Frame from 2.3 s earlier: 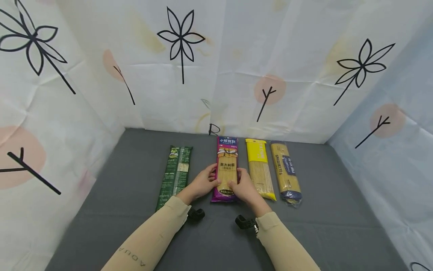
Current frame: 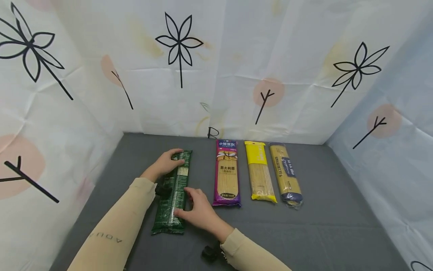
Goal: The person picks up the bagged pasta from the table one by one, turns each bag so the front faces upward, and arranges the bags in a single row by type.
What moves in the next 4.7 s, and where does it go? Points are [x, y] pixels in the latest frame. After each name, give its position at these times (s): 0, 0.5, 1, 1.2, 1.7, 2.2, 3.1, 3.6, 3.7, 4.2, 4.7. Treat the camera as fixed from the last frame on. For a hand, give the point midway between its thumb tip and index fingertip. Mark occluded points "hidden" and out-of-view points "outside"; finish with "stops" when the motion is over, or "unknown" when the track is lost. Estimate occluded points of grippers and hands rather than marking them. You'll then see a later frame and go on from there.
green Olivoila spaghetti bag: [173, 189] [173, 193] [173, 197] [173, 196] [184, 186] [190, 181] [197, 160] [198, 160] [198, 160] [197, 163] [196, 166]
left hand: [182, 156] [180, 158] [178, 158] [177, 156] [178, 142] [180, 139] [182, 135] [183, 139] [182, 140] [179, 144] [178, 146]
right hand: [177, 200] [175, 204] [175, 206] [179, 202] [188, 189] [194, 184] [205, 175] [202, 178] [202, 179] [202, 182] [202, 188]

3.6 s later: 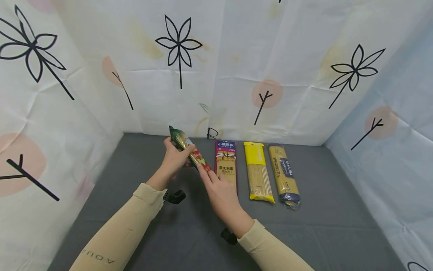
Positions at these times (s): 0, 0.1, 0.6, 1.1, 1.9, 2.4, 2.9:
green Olivoila spaghetti bag: [196, 160] [196, 160] [196, 163] [194, 166] [190, 174] [189, 177] [192, 174]
left hand: [181, 139] [181, 140] [178, 144] [177, 146] [176, 147] [185, 160] [183, 166]
right hand: [201, 177] [200, 178] [200, 181] [201, 187] [202, 190] [196, 188] [195, 185]

